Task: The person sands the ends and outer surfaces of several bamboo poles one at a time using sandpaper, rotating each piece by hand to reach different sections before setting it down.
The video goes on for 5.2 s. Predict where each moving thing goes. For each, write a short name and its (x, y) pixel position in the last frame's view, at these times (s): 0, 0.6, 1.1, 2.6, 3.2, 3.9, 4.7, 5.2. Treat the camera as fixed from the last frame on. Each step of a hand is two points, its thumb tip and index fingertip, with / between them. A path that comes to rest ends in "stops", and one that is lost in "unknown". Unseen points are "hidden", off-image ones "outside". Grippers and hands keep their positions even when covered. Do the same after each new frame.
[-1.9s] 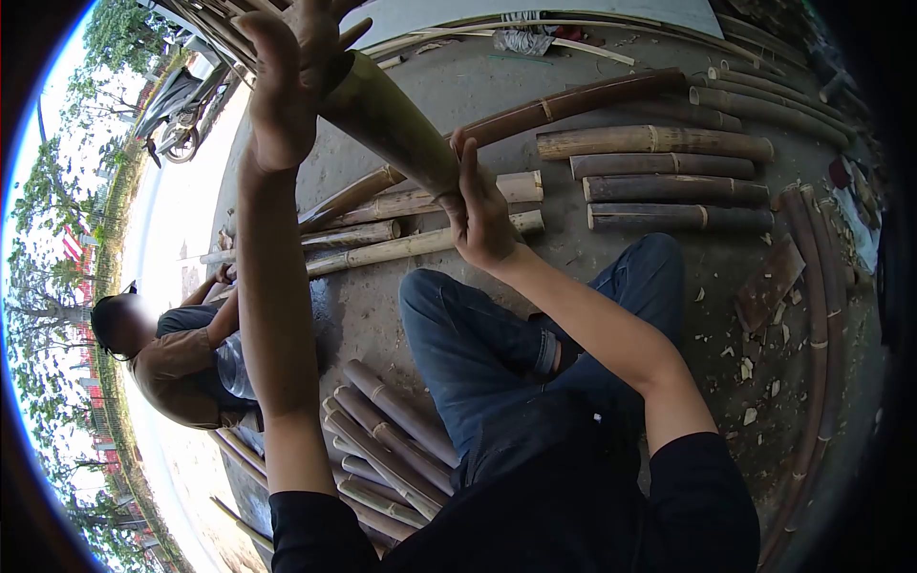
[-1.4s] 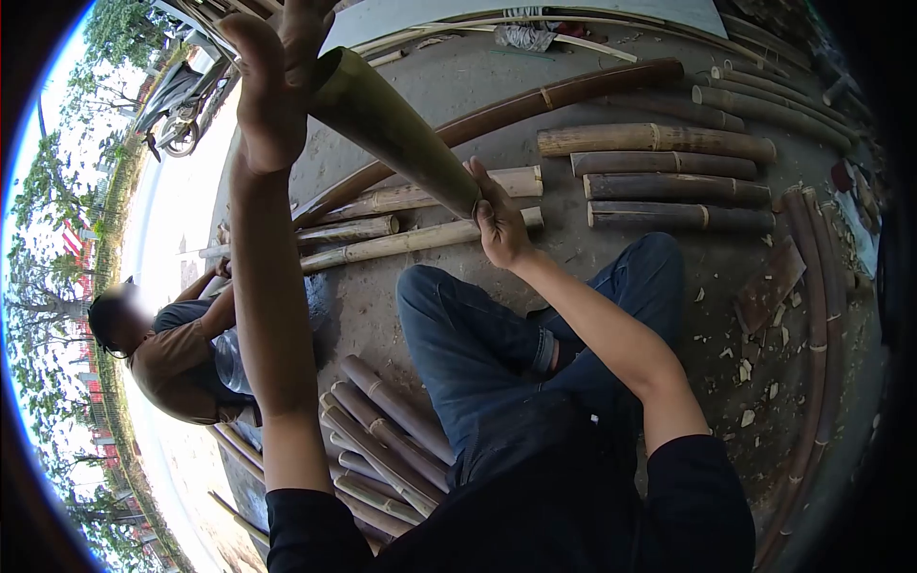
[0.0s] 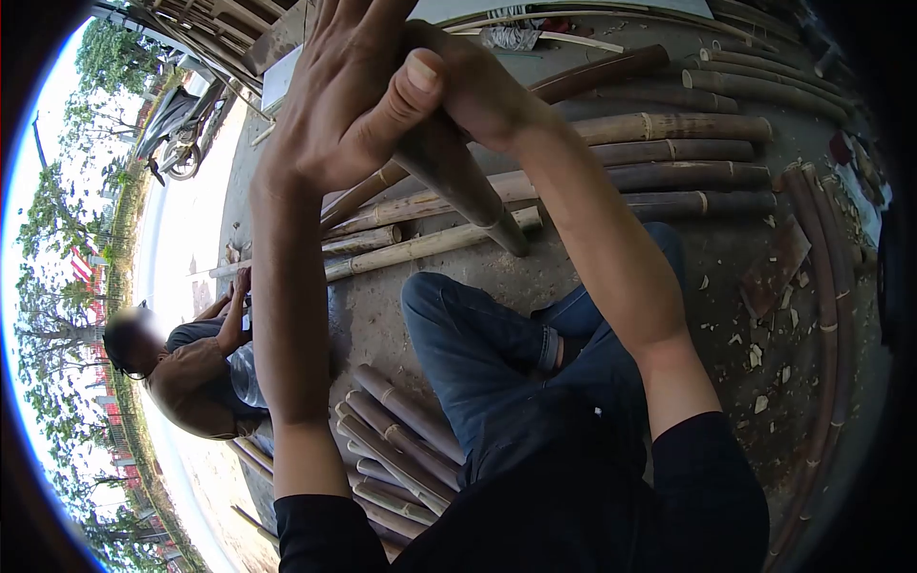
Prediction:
green bamboo pole: (453, 172) (454, 171) (466, 175) (406, 146) (417, 133) (428, 139) (416, 157) (416, 155)
piece of sandpaper: hidden hidden (443, 183) (459, 184) (468, 193) (512, 213) (457, 160) (475, 184)
left hand: (438, 68)/outside (441, 23)/outside (582, 129)/outside (354, 5)/outside outside outside (403, 73)/(405, 34) (390, 62)/(394, 38)
right hand: (396, 42)/(355, 63) (416, 45)/(382, 77) (416, 98)/(416, 141) (457, 193)/(462, 150) (454, 201)/(481, 160) (505, 189)/(484, 182) (447, 143)/(425, 170) (466, 167)/(443, 185)

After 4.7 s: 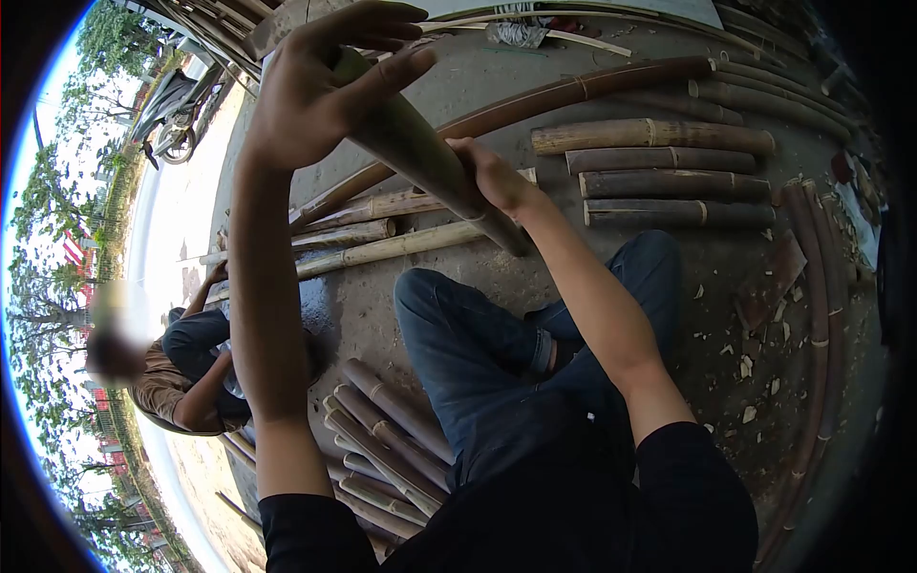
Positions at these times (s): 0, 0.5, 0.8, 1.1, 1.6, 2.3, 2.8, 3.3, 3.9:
green bamboo pole: (421, 155) (420, 152) (408, 157) (416, 152) (404, 170) (409, 142) (398, 155) (401, 169) (421, 137)
piece of sandpaper: (461, 158) (477, 183) (484, 208) (458, 164) (496, 222) (454, 175) (469, 194) (503, 226) (508, 209)
left hand: (417, 65)/(420, 23) (402, 53)/(407, 27) (386, 57)/(387, 35) (395, 53)/(404, 29) (360, 61)/(374, 41) (378, 25)/(387, 23) (368, 38)/(310, 85) (376, 80)/(397, 66) (364, 32)/(391, 22)
right hand: (452, 140)/(427, 166) (469, 165)/(444, 183) (484, 187)/(459, 186) (455, 146)/(423, 157) (492, 196)/(472, 199) (459, 173)/(445, 145) (458, 209)/(473, 170) (493, 231)/(500, 194) (492, 218)/(510, 183)

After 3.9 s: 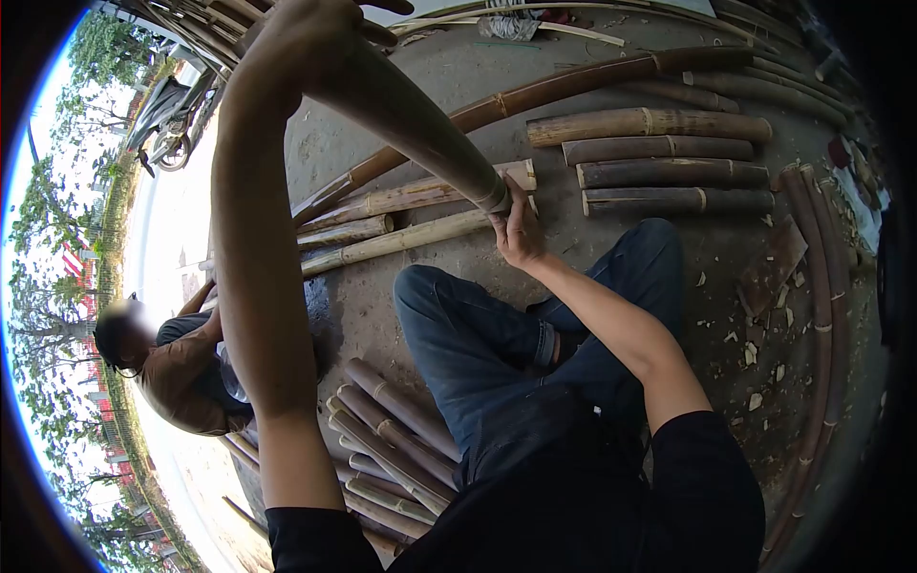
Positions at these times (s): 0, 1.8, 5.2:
green bamboo pole: (415, 129) hidden (388, 123)
piece of sandpaper: (506, 201) hidden (460, 162)

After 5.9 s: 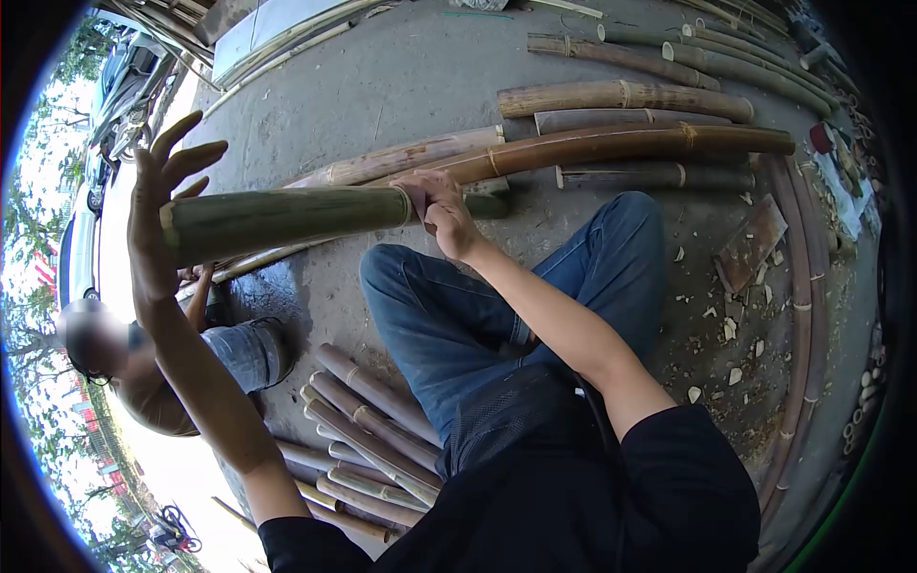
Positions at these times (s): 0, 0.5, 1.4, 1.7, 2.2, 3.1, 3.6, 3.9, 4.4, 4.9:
green bamboo pole: (332, 213) (330, 219) (333, 234) (347, 248) (342, 256) (339, 256) (348, 252) (346, 247) (343, 244) (332, 212)
piece of sandpaper: (417, 198) (419, 202) (482, 201) (488, 203) (481, 205) (486, 214) (489, 216) (488, 214) (480, 214) (475, 208)
left hand: (136, 152)/(198, 116) (136, 188)/(193, 163) (170, 241)/(204, 194) (201, 316)/(212, 242) (206, 331)/(214, 256) (205, 318)/(218, 251) (207, 318)/(220, 251) (206, 312)/(217, 249) (202, 265)/(216, 212) (197, 170)/(222, 145)
right hand: (428, 214)/(403, 180) (417, 220)/(401, 190) (480, 204)/(475, 194) (486, 204)/(479, 199) (487, 207)/(484, 198) (483, 234)/(476, 200) (482, 231)/(479, 200) (482, 234)/(483, 197) (470, 233)/(473, 197) (464, 227)/(466, 188)

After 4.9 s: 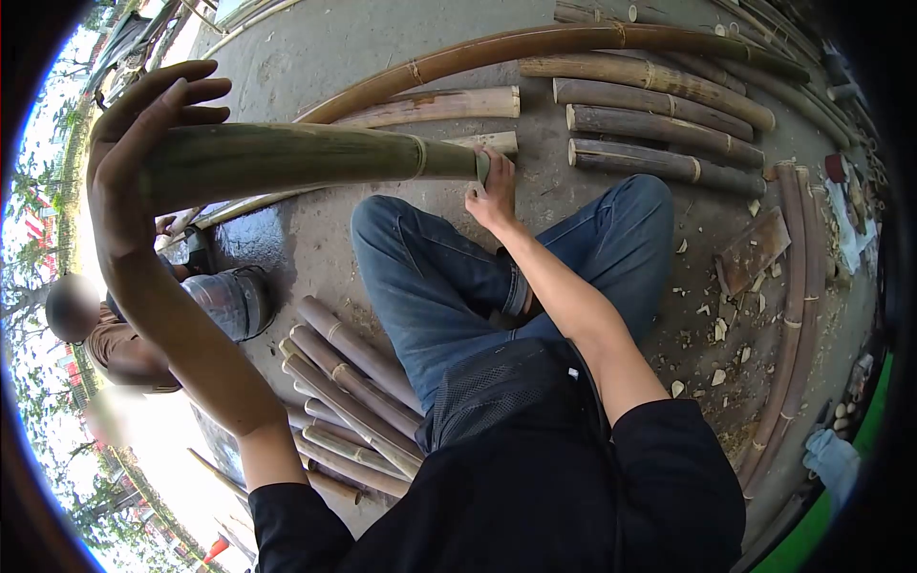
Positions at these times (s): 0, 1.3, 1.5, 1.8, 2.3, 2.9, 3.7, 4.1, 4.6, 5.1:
green bamboo pole: (330, 155) (337, 153) (336, 157) (321, 164) (322, 160) (333, 144) (340, 110) (338, 147) (333, 158) (335, 173)
piece of sandpaper: (483, 168) (495, 166) (444, 165) (469, 164) (491, 167) (481, 162) (496, 161) (496, 166) (390, 159) (498, 171)
left hand: (176, 95)/(211, 69) (155, 126)/(189, 92) (149, 140)/(183, 107) (148, 152)/(180, 118) (144, 132)/(174, 96) (148, 119)/(193, 83) (170, 26)/outside (145, 111)/(183, 73) (140, 131)/(184, 90) (143, 157)/(189, 86)
right hand: (468, 186)/(476, 145) (470, 193)/(497, 147) (432, 202)/(456, 141) (450, 191)/(465, 142) (469, 194)/(485, 147) (465, 184)/(473, 141) (468, 193)/(491, 140) (486, 182)/(488, 148) (396, 183)/(392, 130) (490, 187)/(492, 158)

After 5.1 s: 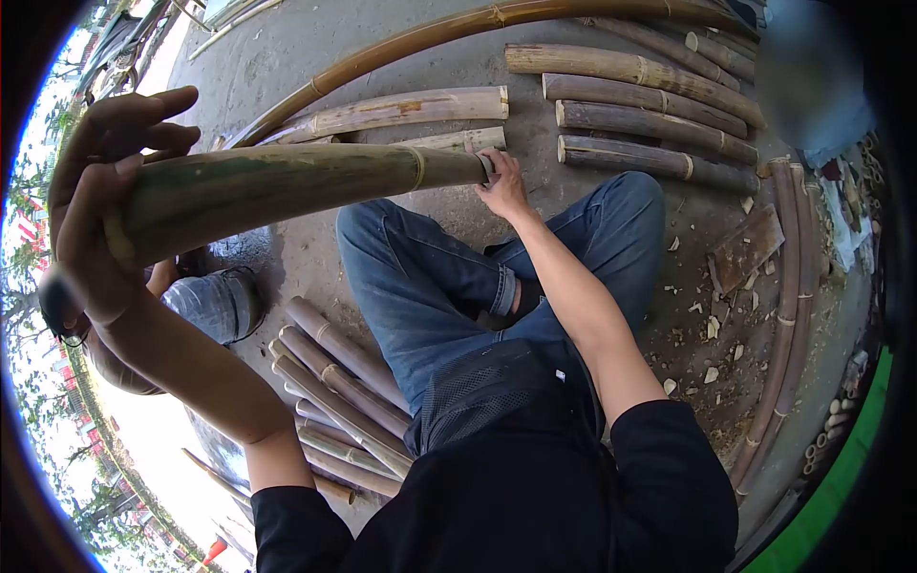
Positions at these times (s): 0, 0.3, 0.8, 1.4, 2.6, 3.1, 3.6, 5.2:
green bamboo pole: (315, 176) (323, 143) (319, 118) (292, 93) hidden (423, 122) (411, 96) hidden
piece of sandpaper: (486, 169) (490, 167) (491, 165) (370, 100) hidden (470, 87) (481, 131) hidden
left hand: (114, 175)/(158, 97) (123, 88)/(184, 19) (137, 34)/outside (142, 24)/(182, 2) outside (207, 227)/(219, 168) (227, 265)/(226, 209) unknown
right hand: (478, 185)/(479, 155) (480, 183)/(483, 152) (475, 184)/(480, 150) (350, 140)/(352, 80) (384, 113)/(404, 45) (399, 127)/(418, 66) (487, 141)/(474, 96) unknown

